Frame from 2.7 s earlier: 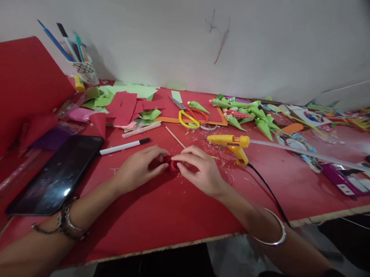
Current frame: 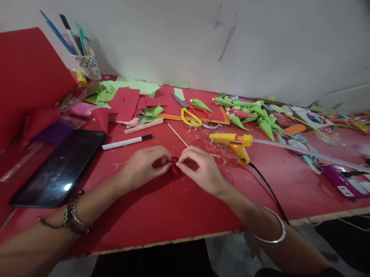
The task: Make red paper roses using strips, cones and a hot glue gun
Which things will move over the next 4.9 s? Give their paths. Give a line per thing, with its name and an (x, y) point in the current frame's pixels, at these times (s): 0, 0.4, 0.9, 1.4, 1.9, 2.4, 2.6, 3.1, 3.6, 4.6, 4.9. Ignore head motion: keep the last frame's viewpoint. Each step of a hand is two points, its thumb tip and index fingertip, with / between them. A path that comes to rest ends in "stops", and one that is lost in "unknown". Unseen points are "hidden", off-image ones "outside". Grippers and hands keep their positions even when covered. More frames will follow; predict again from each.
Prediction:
red rolled paper spiral rose: (176, 165) (176, 164) (175, 164) (175, 164) (173, 166) (171, 165) (170, 163) (171, 162) (175, 156) (180, 158) (179, 158)
left hand: (169, 163)/(169, 163) (169, 162)/(168, 164) (169, 162)/(168, 163) (170, 164)/(168, 164) (175, 180)/(177, 145) (174, 174)/(179, 162) (173, 170)/(177, 158) (174, 171)/(174, 158) (175, 164)/(176, 153) (175, 157)/(178, 157) (173, 156)/(175, 157)
right hand: (178, 164)/(180, 167) (178, 164)/(179, 168) (179, 164)/(178, 167) (180, 163)/(178, 165) (184, 163)/(179, 164) (182, 165)/(176, 168) (181, 167)/(175, 160) (170, 175)/(171, 151) (182, 163)/(181, 143) (181, 162)/(177, 150) (182, 164)/(177, 152)

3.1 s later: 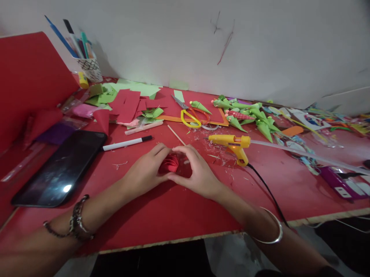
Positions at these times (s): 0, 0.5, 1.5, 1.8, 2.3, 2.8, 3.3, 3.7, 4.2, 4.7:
red rolled paper spiral rose: (171, 163) (175, 156) (179, 159) (179, 159) (179, 160) (179, 157) (174, 158) (176, 164) (177, 167) (173, 171)
left hand: (173, 172)/(174, 159) (175, 165)/(176, 154) (175, 158)/(177, 158) (173, 157)/(175, 158) (173, 156)/(174, 159) (172, 156)/(172, 156) (172, 162)/(171, 148) (172, 173)/(178, 150) (163, 153)/(168, 155) (157, 147)/(162, 147)
right hand: (170, 176)/(171, 152) (181, 163)/(181, 144) (180, 163)/(177, 151) (181, 164)/(176, 153) (181, 164)/(176, 153) (182, 163)/(179, 149) (183, 164)/(179, 153) (194, 166)/(182, 153) (194, 169)/(172, 159) (180, 171)/(176, 170)

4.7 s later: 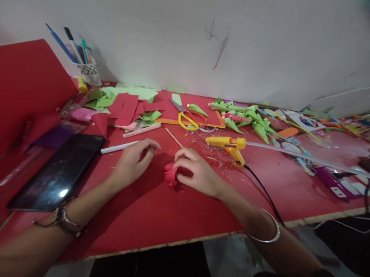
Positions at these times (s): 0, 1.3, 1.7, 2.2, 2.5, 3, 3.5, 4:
red rolled paper spiral rose: (171, 173) (166, 163) (170, 164) (168, 164) (166, 167) (167, 168) (170, 169) (172, 170)
left hand: (154, 150)/(159, 150) (166, 177)/(147, 172) (164, 172)/(156, 161) (166, 172)/(164, 147) (161, 183)/(167, 157) (165, 177)/(169, 153) (166, 175)/(166, 158) (166, 174)/(165, 163)
right hand: (177, 174)/(173, 172) (177, 168)/(173, 168) (175, 174)/(170, 158) (172, 176)/(168, 157) (170, 180)/(166, 156) (168, 184)/(163, 161) (168, 181)/(162, 163) (170, 179)/(166, 167)

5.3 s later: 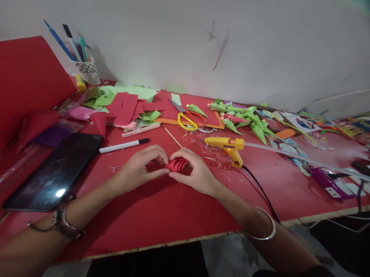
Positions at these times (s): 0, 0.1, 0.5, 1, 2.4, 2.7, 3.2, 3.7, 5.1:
red rolled paper spiral rose: (177, 165) (177, 165) (177, 165) (193, 149) (174, 169) (172, 169) (171, 171) (172, 172) (174, 169)
left hand: (168, 169)/(167, 166) (168, 169)/(167, 166) (168, 166)/(167, 166) (159, 152)/(161, 151) (170, 176)/(171, 164) (168, 181)/(167, 166) (171, 181)/(162, 172) (169, 180)/(160, 172) (170, 177)/(164, 172)
right hand: (171, 174)/(170, 162) (171, 174)/(170, 162) (171, 174)/(169, 162) (196, 148)/(189, 143) (173, 179)/(170, 156) (172, 181)/(169, 157) (171, 180)/(167, 162) (170, 181)/(167, 168) (171, 180)/(167, 161)

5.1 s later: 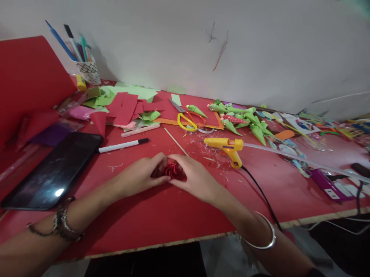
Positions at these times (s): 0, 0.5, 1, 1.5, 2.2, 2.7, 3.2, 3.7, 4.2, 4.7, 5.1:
red paper cone: (99, 122) (99, 122) (99, 122) (99, 122) (99, 122) (97, 120) (94, 118) (92, 115) (139, 133) (144, 143) (154, 150)
yellow hot glue gun: (227, 145) (227, 145) (227, 145) (227, 145) (227, 145) (227, 145) (227, 145) (227, 145) (225, 145) (236, 120) (213, 146)
left hand: (169, 177)/(163, 172) (170, 178)/(162, 173) (169, 178)/(164, 173) (169, 177)/(167, 172) (163, 160)/(162, 163) (129, 123)/(119, 115) (115, 122)/(102, 119) (118, 114)/(110, 113) (156, 133)/(148, 139) (162, 152)/(152, 155) (163, 156)/(158, 156)
right hand: (170, 180)/(166, 161) (169, 183)/(166, 166) (172, 179)/(169, 169) (172, 178)/(169, 170) (171, 173)/(169, 161) (169, 177)/(168, 155) (184, 156)/(183, 144) (231, 168)/(233, 169) (224, 153)/(227, 155) (217, 135)/(221, 135) (199, 151)/(203, 151)

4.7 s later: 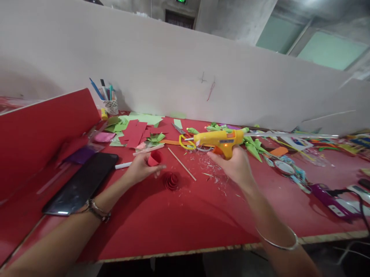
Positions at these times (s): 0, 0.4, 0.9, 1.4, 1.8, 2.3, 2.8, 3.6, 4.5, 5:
red paper cone: (154, 159) (161, 165) (163, 167) (163, 168) (161, 166) (160, 164) (159, 165) (160, 167) (164, 163) (164, 164)
yellow hot glue gun: (222, 140) (207, 161) (202, 164) (199, 164) (200, 163) (199, 164) (197, 163) (199, 163) stops
left hand: (167, 167)/(159, 170) (168, 171)/(164, 171) (169, 174)/(165, 173) (170, 174)/(166, 174) (165, 171)/(160, 172) (160, 169)/(160, 169) (160, 167)/(161, 165) (161, 168)/(160, 167) (160, 164)/(162, 161) (160, 162)/(161, 161)
right hand: (211, 152)/(215, 152) (198, 165)/(201, 166) (198, 167)/(200, 165) (200, 168)/(197, 159) (200, 165)/(198, 157) (199, 167)/(196, 159) (199, 168)/(197, 159) (194, 170)/(198, 165) (197, 167)/(202, 162) (201, 167)/(202, 162)

